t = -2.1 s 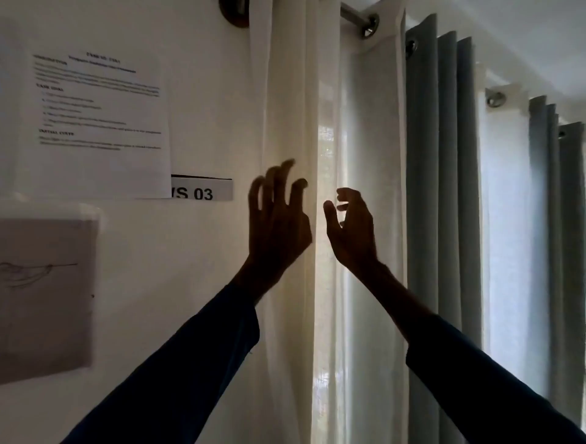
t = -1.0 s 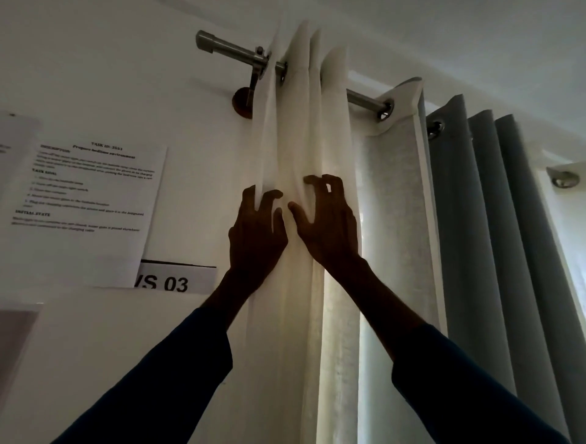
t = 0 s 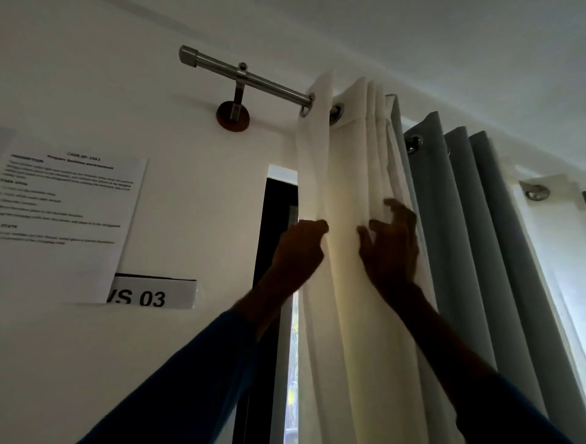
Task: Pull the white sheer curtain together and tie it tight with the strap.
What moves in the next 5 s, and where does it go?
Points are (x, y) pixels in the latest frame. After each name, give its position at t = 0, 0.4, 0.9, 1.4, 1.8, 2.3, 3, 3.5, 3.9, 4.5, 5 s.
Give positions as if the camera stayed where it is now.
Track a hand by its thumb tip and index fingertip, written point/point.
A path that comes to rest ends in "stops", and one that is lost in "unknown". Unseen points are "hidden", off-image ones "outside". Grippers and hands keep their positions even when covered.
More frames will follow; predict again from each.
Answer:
white sheer curtain: (357, 261) (339, 281) (342, 300) (341, 298) (341, 303) (344, 297) (312, 295) (325, 300) (334, 311) (339, 320) (339, 325)
left hand: (309, 235)/(322, 227) (279, 260)/(287, 250) (291, 311)/(307, 266) (305, 309)/(309, 293) (324, 291)/(317, 308) (305, 309)/(306, 296) (259, 297)/(251, 295) (270, 304)/(282, 273) (290, 333)/(311, 294) (302, 332)/(314, 305) (298, 333)/(302, 310)
right hand: (362, 227)/(368, 235) (315, 258)/(312, 251) (296, 329)/(300, 305) (302, 328)/(309, 316) (299, 340)/(306, 330) (348, 301)/(380, 286) (241, 268)/(244, 265) (328, 335)/(325, 310) (294, 347)/(297, 327) (301, 361)/(305, 337) (365, 323)/(389, 303)

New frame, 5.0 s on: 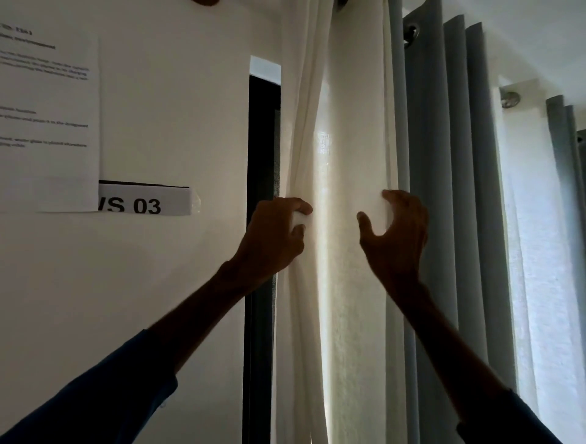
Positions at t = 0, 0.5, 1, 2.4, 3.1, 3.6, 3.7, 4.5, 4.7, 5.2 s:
white sheer curtain: (337, 220) (329, 223) (327, 223) (338, 238) (330, 231) (269, 212) (273, 213) (299, 239) (302, 244) (299, 246)
left hand: (303, 226)/(305, 206) (293, 227)/(293, 217) (265, 230)/(269, 219) (303, 234)/(307, 214) (290, 229)/(295, 209) (252, 235)/(256, 226) (251, 232)/(253, 226) (291, 252)/(308, 196) (288, 252)/(315, 204) (300, 234)/(303, 223)
right hand: (361, 215)/(382, 197) (306, 211)/(295, 200) (300, 219)/(285, 197) (370, 220)/(385, 208) (365, 213)/(380, 197) (249, 185)/(241, 175) (259, 193)/(248, 188) (302, 260)/(293, 232) (303, 266)/(292, 235) (313, 249)/(321, 237)

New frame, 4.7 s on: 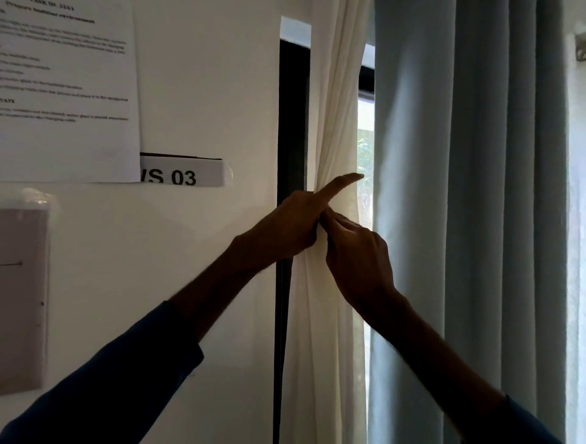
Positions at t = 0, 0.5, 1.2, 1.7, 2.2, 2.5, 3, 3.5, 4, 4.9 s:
white sheer curtain: (333, 215) (331, 217) (323, 235) (327, 256) (344, 360) (348, 412) outside outside outside outside
left hand: (319, 223)/(348, 174) (332, 204)/(335, 194) (308, 209)/(314, 188) (307, 251)/(282, 207) (322, 388)/(313, 372) outside/(336, 432) outside outside outside outside
right hand: (334, 238)/(323, 206) (345, 220)/(354, 208) (340, 217)/(324, 217) (344, 279)/(348, 270) (362, 410)/(369, 425) outside outside outside outside outside

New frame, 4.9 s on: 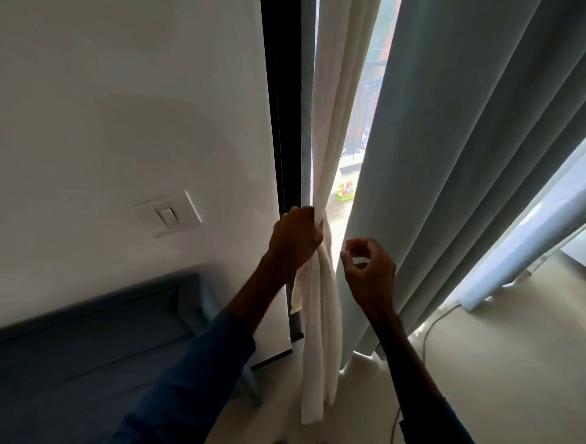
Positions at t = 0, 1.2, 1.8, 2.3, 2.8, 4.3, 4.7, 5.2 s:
white sheer curtain: (322, 197) (323, 183) (328, 189) (332, 198) (325, 202) (316, 203) (316, 205) (333, 207)
left hand: (325, 216)/(316, 218) (320, 211)/(317, 207) (326, 216)/(318, 204) (333, 251)/(325, 240) (331, 258)/(321, 234) (322, 240)/(301, 245) (324, 256)/(303, 245) (331, 278)/(330, 244)
right hand: (344, 251)/(348, 243) (328, 262)/(319, 253) (329, 266)/(330, 265) (354, 247)/(352, 242) (321, 255)/(327, 249) (336, 275)/(327, 277) (356, 271)/(346, 268) (338, 258)/(337, 263)

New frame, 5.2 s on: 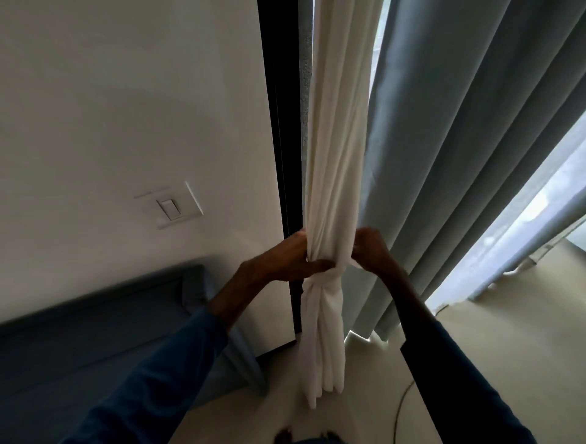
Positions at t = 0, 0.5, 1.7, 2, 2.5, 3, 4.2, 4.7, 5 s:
white sheer curtain: (333, 197) (332, 200) (320, 194) (320, 189) (315, 191) (328, 198) (328, 184) (331, 184) (317, 182)
left hand: (331, 267)/(330, 234) (336, 261)/(319, 255) (326, 233)/(312, 232) (328, 234)/(310, 223) (320, 218)/(314, 218) (333, 221)/(318, 231) (328, 220)/(318, 226) (333, 217)/(324, 223) (321, 218)/(304, 232)
right hand: (339, 248)/(338, 253) (322, 257)/(328, 254) (331, 265)/(323, 263) (341, 231)/(338, 228) (327, 237)/(317, 229) (340, 264)/(327, 250) (328, 263)/(327, 243) (326, 263)/(328, 243) (333, 256)/(329, 234)

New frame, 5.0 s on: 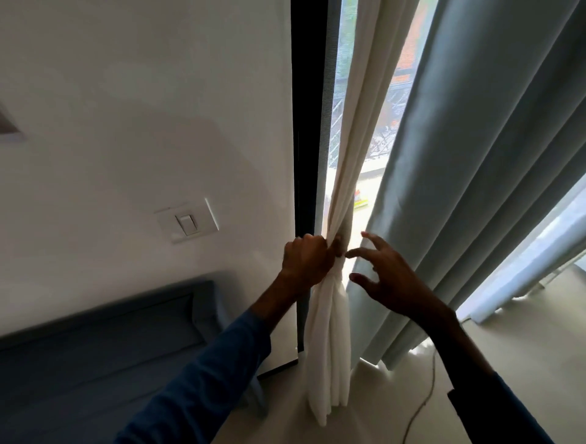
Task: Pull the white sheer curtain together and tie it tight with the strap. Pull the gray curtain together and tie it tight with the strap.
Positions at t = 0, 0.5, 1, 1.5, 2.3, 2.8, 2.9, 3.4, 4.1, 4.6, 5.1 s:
gray curtain: (476, 174) (476, 174) (476, 174) hidden outside outside outside outside outside outside outside
left hand: (338, 239)/(319, 253) (410, 176)/(399, 183) outside unknown
right hand: (351, 278)/(347, 256) (421, 216)/(427, 187) outside unknown

